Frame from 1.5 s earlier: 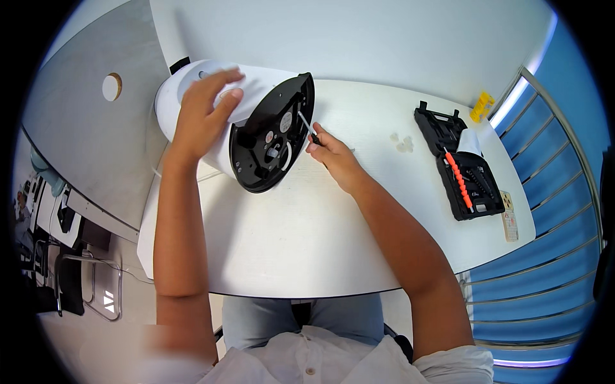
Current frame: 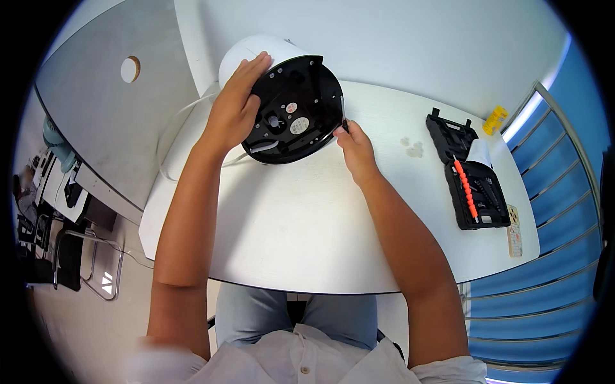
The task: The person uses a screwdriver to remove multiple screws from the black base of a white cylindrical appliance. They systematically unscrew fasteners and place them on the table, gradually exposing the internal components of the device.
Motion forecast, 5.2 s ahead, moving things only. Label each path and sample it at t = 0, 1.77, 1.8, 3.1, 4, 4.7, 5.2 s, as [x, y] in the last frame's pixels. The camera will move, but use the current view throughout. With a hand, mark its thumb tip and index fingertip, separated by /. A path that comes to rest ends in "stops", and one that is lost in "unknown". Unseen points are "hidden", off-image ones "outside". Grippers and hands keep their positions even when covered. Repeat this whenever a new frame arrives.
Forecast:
white cylindrical appliance with black base: [279, 99] [263, 118] [263, 119] [253, 127] stops
black-handled screwdriver: [344, 121] [367, 139] [364, 142] [373, 134] [246, 192] [236, 182] [238, 175]
left hand: [246, 100]/[270, 60] [271, 66]/[286, 62] [270, 67]/[286, 63] [260, 73]/[267, 71] stops
right hand: [337, 128]/[333, 122] [369, 146]/[366, 142] [369, 148]/[366, 143] [370, 140]/[371, 138] [255, 175]/[254, 173] [252, 170]/[243, 164] [250, 165]/[249, 161]

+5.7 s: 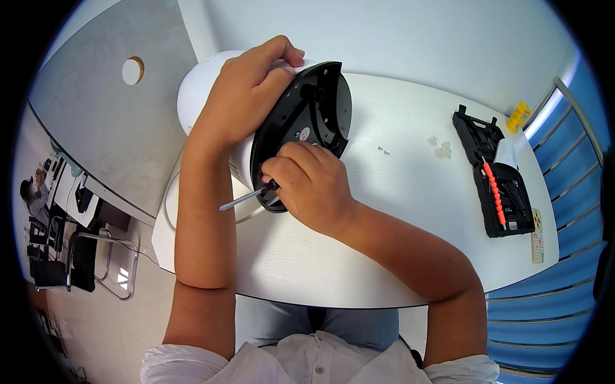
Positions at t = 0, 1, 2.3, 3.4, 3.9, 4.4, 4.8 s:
black-handled screwdriver: [261, 190] [341, 166] [324, 193] [320, 193] [317, 194] [315, 196] [320, 189]
left hand: [281, 70]/[289, 69] [287, 70]/[301, 57] [292, 66]/[288, 54] stops
right hand: [273, 174]/[270, 170] [369, 174]/[356, 159] [344, 206]/[352, 196] [337, 204]/[344, 192] [337, 205]/[342, 200] [330, 215]/[339, 205] [343, 201]/[346, 196]

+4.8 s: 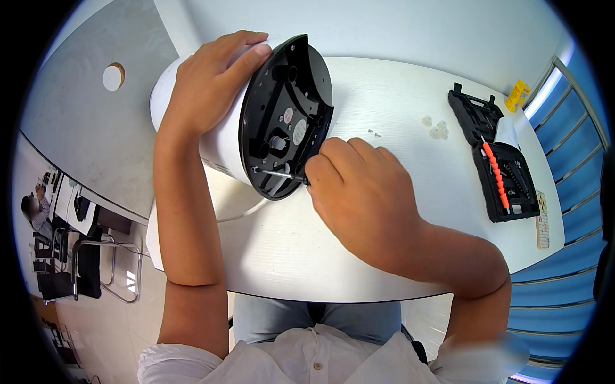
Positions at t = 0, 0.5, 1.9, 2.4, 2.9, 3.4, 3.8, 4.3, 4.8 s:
right hand: [326, 190]/[326, 184] [321, 196]/[322, 186] [318, 192]/[323, 171] [322, 191]/[329, 182] [321, 188]/[325, 181] [307, 196]/[325, 187] [322, 188]/[329, 185] [316, 187]/[335, 186] [334, 189]/[330, 185]

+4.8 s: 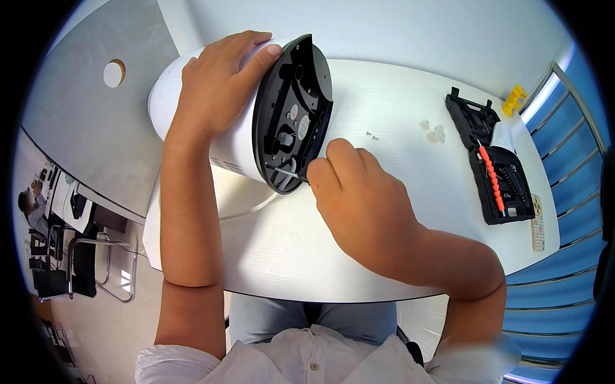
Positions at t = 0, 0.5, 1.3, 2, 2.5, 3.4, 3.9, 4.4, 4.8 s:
white cylindrical appliance with black base: [246, 112] [246, 112] [246, 111] [245, 112] [248, 107] [253, 104] [255, 108] [259, 108] [260, 108]
black-handled screwdriver: [305, 179] [312, 174] [305, 177] [308, 170] [311, 175] [384, 114] [367, 129] [366, 133] [358, 140]
small silver screw: [267, 165] [272, 166] [267, 163] [272, 163] [270, 161] [249, 160] [238, 159] stops
right hand: [334, 190]/[331, 186] [316, 181]/[333, 181] [325, 192]/[332, 193] [339, 188]/[334, 183] [316, 184]/[331, 183] [383, 125]/[391, 130] [374, 138]/[378, 138] [377, 140]/[380, 141] [365, 146]/[367, 145]

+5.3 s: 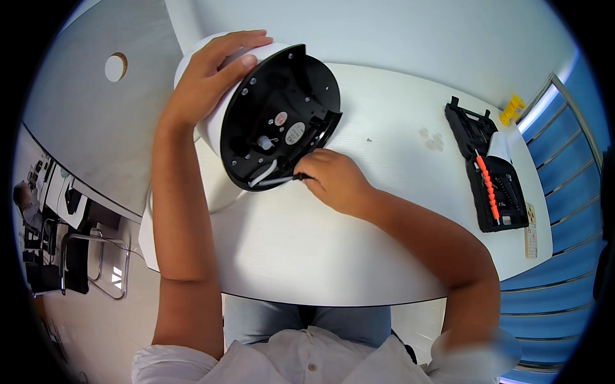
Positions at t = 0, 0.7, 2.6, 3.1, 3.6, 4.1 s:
black-handled screwdriver: [293, 178] [281, 191] [281, 188] [286, 181] [289, 179] [323, 136]
right hand: [302, 179]/[298, 173] [295, 179]/[287, 181] [289, 172]/[292, 172] [287, 174]/[296, 168] [288, 174]/[299, 168] [316, 138]/[324, 132]

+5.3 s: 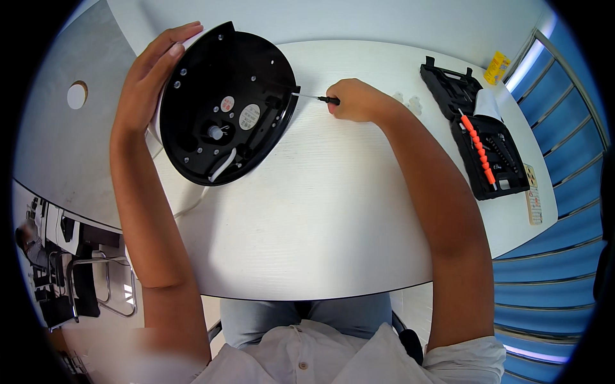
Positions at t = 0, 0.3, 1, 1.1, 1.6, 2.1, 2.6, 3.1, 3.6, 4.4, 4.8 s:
white cylindrical appliance with black base: [222, 104] [222, 103] [222, 104] [221, 104] [216, 104] [203, 102] [200, 101] [201, 101] [204, 102] [197, 110] [201, 112]
black-handled screwdriver: [322, 99] [323, 100] [330, 70] [329, 73] [308, 98] [304, 109] [301, 109] [297, 110] [308, 95] [322, 100] [327, 99]
left hand: [178, 45]/[199, 31] [179, 46]/[199, 31] [179, 47]/[199, 31] [178, 46]/[200, 31] [183, 48]/[201, 31] [196, 49]/[205, 33] [200, 49]/[206, 32] [202, 48]/[207, 31] [198, 48]/[204, 31] [183, 53]/[196, 38] [183, 51]/[202, 40]
right hand: [339, 111]/[341, 111] [341, 111]/[339, 113] [322, 92]/[322, 91] [320, 94]/[318, 93] [310, 95]/[306, 95] [311, 97]/[303, 96] [307, 93]/[301, 94] [302, 91]/[299, 93] [302, 90]/[315, 85] [330, 113]/[329, 112] [333, 104]/[338, 107]

